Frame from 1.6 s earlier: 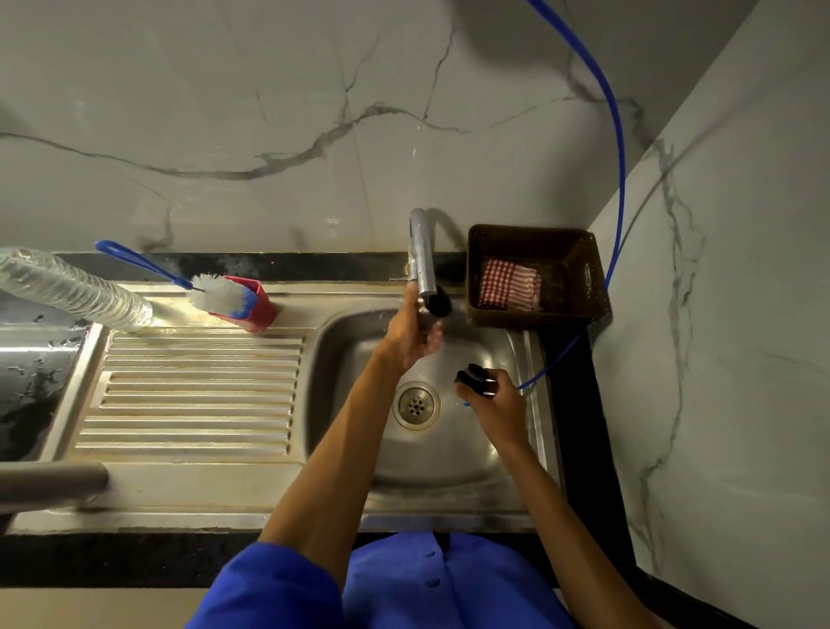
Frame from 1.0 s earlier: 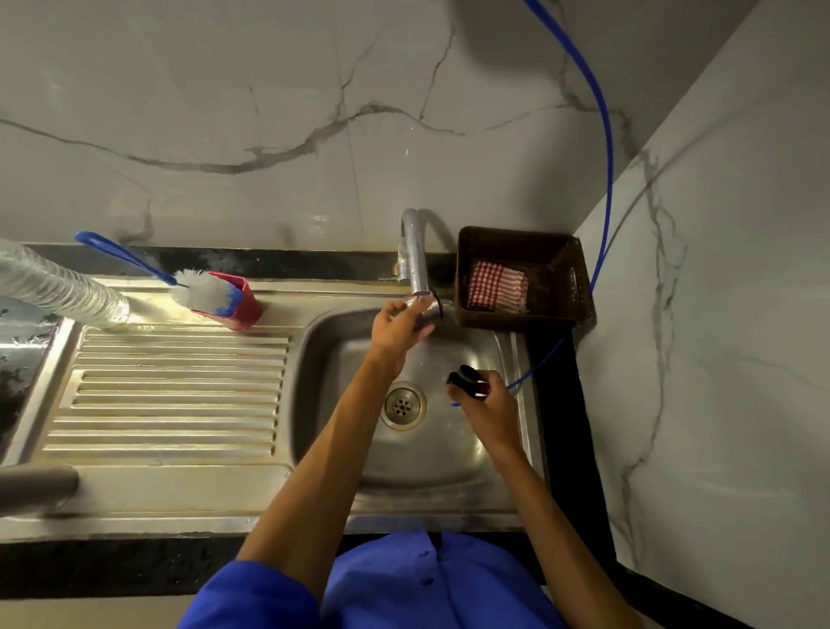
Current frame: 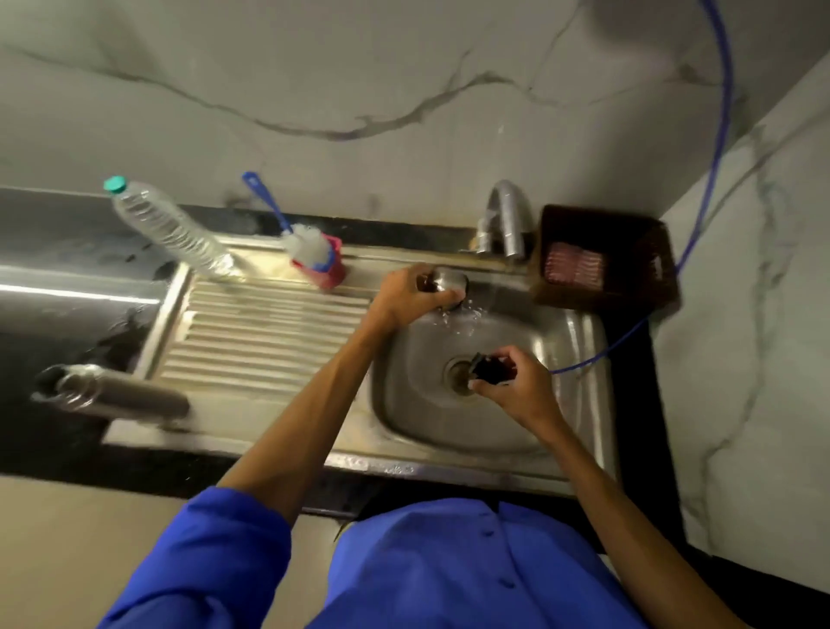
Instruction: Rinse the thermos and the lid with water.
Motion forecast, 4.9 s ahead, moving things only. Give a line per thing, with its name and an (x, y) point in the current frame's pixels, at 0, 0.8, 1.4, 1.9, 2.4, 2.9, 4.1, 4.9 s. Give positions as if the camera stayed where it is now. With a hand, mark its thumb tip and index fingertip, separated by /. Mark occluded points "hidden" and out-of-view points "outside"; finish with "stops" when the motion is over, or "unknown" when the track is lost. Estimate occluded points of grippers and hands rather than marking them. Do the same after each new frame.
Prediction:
steel thermos cup lid: (446, 284) (315, 300) (491, 285) (498, 275) (507, 279) (505, 279) (552, 280) (495, 391)
black thermos stopper: (490, 370) (283, 432) stops
left hand: (459, 294)/(437, 287) (324, 306)/(306, 291) (516, 294)/(478, 280) (497, 256)/(521, 280) (466, 254)/(462, 265) (437, 279)/(450, 289) (489, 243)/(484, 246) (396, 315)/(401, 303)
right hand: (469, 387)/(491, 361) (293, 441)/(310, 404) (523, 352)/(527, 342) (488, 296)/(512, 268) (486, 286)/(508, 271) (483, 291)/(509, 270) (528, 297)/(558, 259) (485, 415)/(494, 373)

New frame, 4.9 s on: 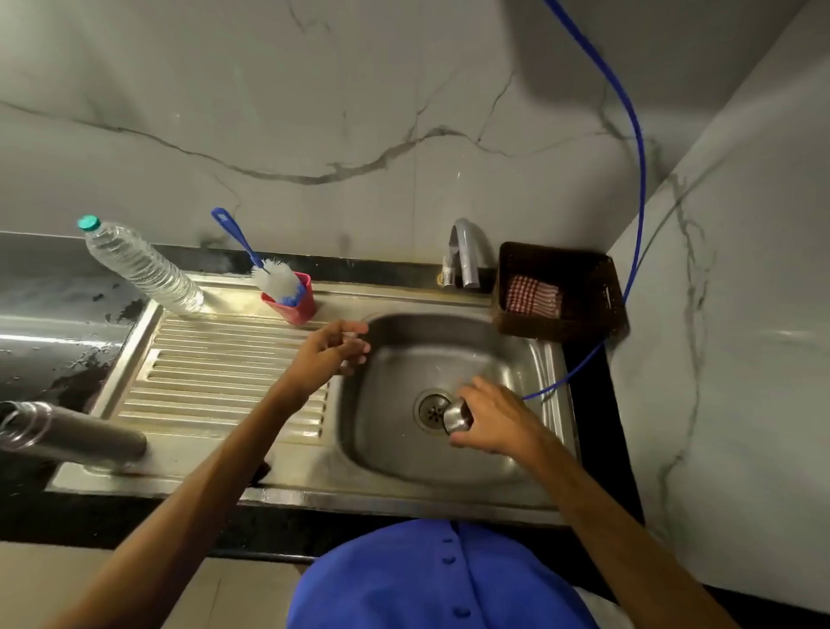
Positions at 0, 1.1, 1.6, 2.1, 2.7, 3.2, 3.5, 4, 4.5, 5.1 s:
steel thermos body: (71, 434) (71, 434) (71, 434) (71, 434) (71, 434) (71, 434) (62, 426) (55, 425) (58, 446) (75, 446)
steel thermos cup lid: (458, 416) (431, 326) (456, 423) (377, 402) (126, 450) (141, 421) (162, 430) (198, 455) stops
left hand: (361, 344)/(366, 333) (323, 388)/(332, 387) (335, 391)/(341, 389) (291, 403)/(300, 406) (10, 524)/(37, 521) (28, 483)/(9, 452) (53, 447)/(39, 416) (76, 446)/(82, 411) (29, 498)/(40, 448) (159, 429)/(169, 405)
right hand: (449, 440)/(457, 399) (420, 367)/(427, 319) (443, 457)/(453, 412) (357, 422)/(377, 387) (86, 485)/(112, 435) (109, 416)/(142, 411) (116, 439)/(151, 428) (169, 477)/(184, 441) (160, 485)/(195, 432) (232, 442)/(261, 401)

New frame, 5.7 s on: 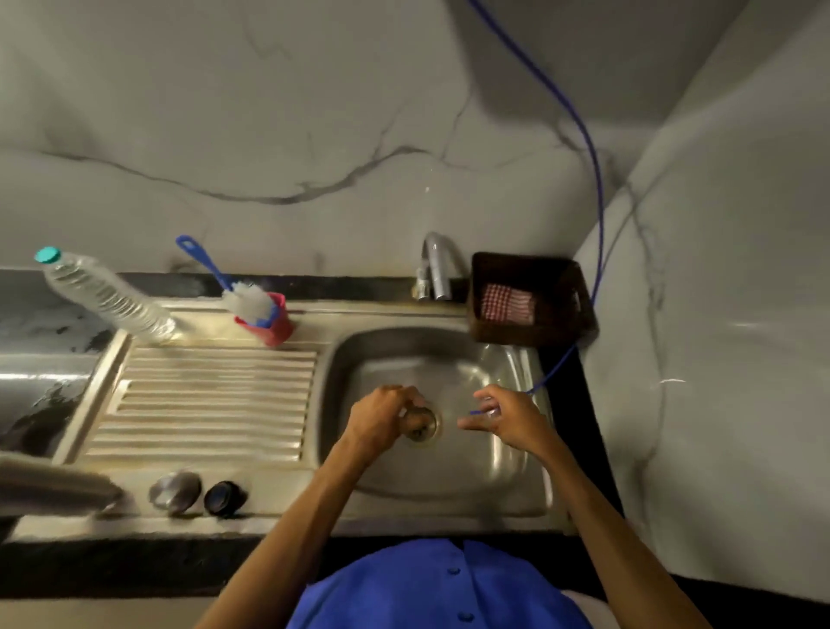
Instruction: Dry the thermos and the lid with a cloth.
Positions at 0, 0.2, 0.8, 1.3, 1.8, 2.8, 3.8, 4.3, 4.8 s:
steel thermos body: (45, 488) (45, 488) (45, 488) (45, 488) (45, 488) (45, 488) (185, 370) (323, 332) (355, 300)
red and white checked cloth: (507, 305) (507, 305) (515, 298) (482, 308) (387, 408) (134, 393) (169, 346) (312, 322) (364, 255)
left hand: (428, 415)/(424, 403) (453, 386)/(452, 380) (415, 412)/(401, 409) (411, 317)/(433, 324) (346, 386)/(348, 362) outside (179, 404)/(175, 332) (329, 294)/(325, 281) (337, 227)/(361, 264)
right hand: (457, 425)/(475, 400) (515, 312)/(517, 308) (527, 298)/(533, 296) (487, 297)/(480, 280) (388, 415)/(381, 378) (108, 380)/(110, 372) (117, 341)/(143, 298) (261, 347)/(315, 279) (329, 269)/(376, 207)

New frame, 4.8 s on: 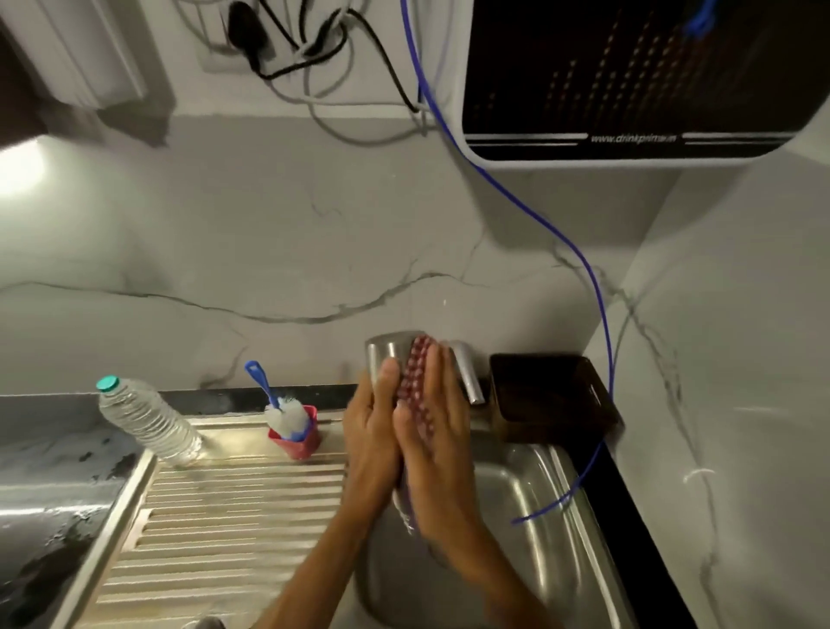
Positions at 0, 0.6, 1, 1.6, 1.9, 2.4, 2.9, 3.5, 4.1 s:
steel thermos body: (399, 421) (430, 430) (410, 403) (425, 397) (394, 359) (387, 363) (395, 367) stops
red and white checked cloth: (416, 383) (453, 330) (417, 363) (434, 334) (425, 377) (411, 376) (425, 351) (429, 349) (443, 405)
left hand: (393, 360)/(407, 388) (457, 387)/(438, 381) (403, 353)/(420, 369) (412, 342)/(436, 350) (384, 313)/(421, 336) (361, 318)/(405, 333) (355, 327)/(403, 339) (367, 304)/(398, 322) (411, 327)/(392, 324)
right hand: (397, 401)/(429, 343) (449, 346)/(457, 316) (410, 376)/(432, 328) (426, 348)/(449, 302) (422, 399)/(434, 343) (405, 395)/(413, 341) (422, 372)/(422, 339) (419, 369)/(428, 326) (439, 373)/(421, 366)

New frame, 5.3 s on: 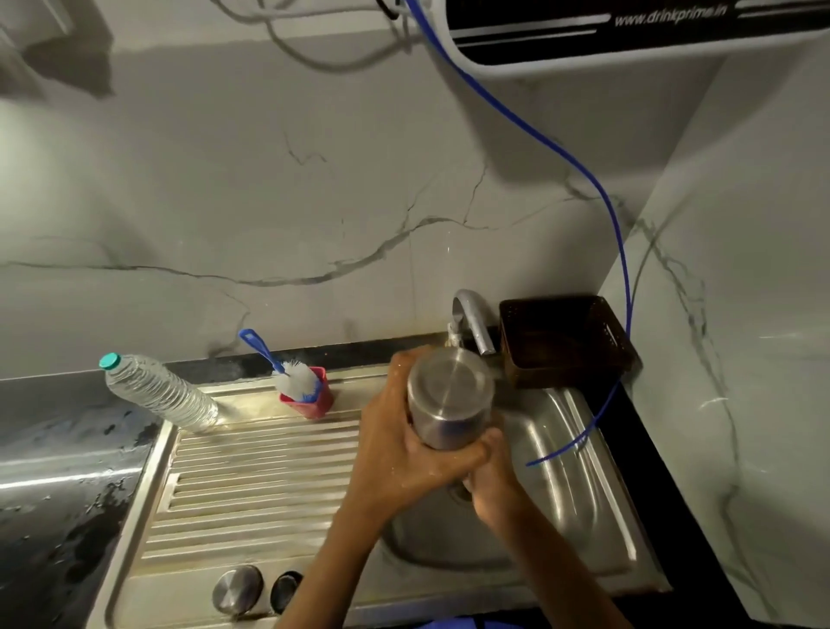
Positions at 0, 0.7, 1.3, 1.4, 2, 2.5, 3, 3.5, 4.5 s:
steel thermos body: (450, 405) (297, 482) outside outside (104, 606) (110, 601) stops
black thermos stopper: (287, 591) (287, 591) (287, 591) (287, 591) (287, 591) (287, 591) (312, 583) (422, 426) (434, 454)
red and white checked cloth: hidden (422, 436) (159, 501) (145, 498) (164, 499) (263, 498) (411, 482) (457, 414) (434, 429)
left hand: (492, 433)/(444, 354) (302, 530)/(228, 453) outside outside/(73, 628) outside/(128, 604) outside (321, 589)/(297, 565) (456, 443)/(417, 418) (463, 460)/(455, 460)
right hand: (451, 400)/(442, 406) (443, 410)/(417, 408) (201, 459)/(165, 474) (179, 460)/(151, 472) (169, 483)/(171, 474) (274, 471)/(270, 466) (426, 452)/(409, 448) (456, 430)/(445, 405) (459, 424)/(433, 406)

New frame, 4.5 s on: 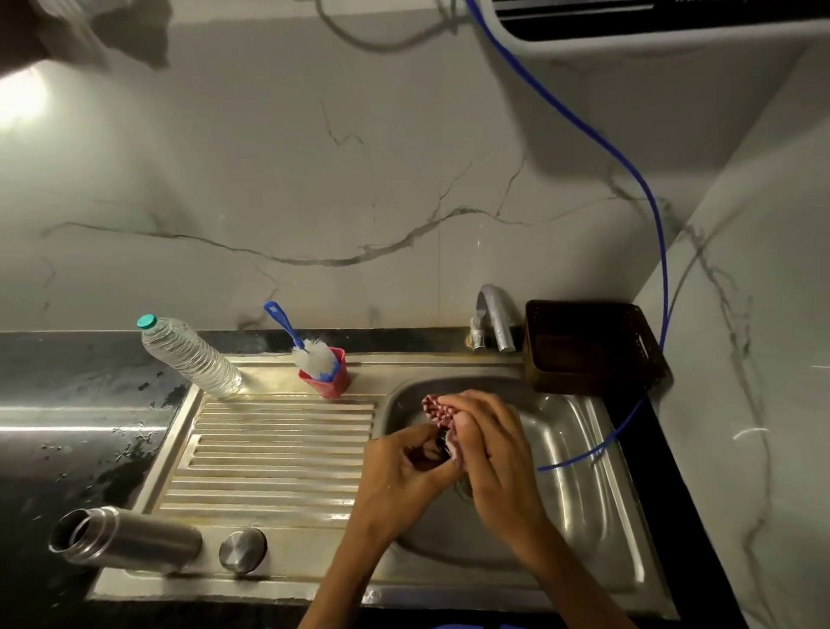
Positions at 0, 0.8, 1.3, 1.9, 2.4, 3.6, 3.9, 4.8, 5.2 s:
steel thermos cup lid: (243, 550) (243, 550) (243, 550) (243, 550) (243, 550) (404, 436) (452, 439) (458, 448) (432, 405)
black thermos stopper: (441, 444) (481, 442) (413, 438) (287, 558) stops
red and white checked cloth: (442, 418) (493, 465) (479, 471) (417, 501) (373, 510) (464, 459) (470, 414) (483, 457) (473, 465)
left hand: (469, 452)/(461, 451) (501, 470)/(479, 416) (432, 466)/(408, 429) (307, 577)/(277, 549) (286, 577)/(254, 557) (390, 422)/(410, 434) (484, 449)/(465, 433) (480, 484)/(466, 407) (461, 413)/(420, 398)
right hand: (468, 415)/(445, 395) (512, 416)/(471, 426) (503, 418)/(464, 439) (418, 483)/(410, 486) (377, 491)/(364, 497) (488, 426)/(461, 423) (471, 425)/(465, 405) (484, 404)/(464, 396) (508, 412)/(456, 428)

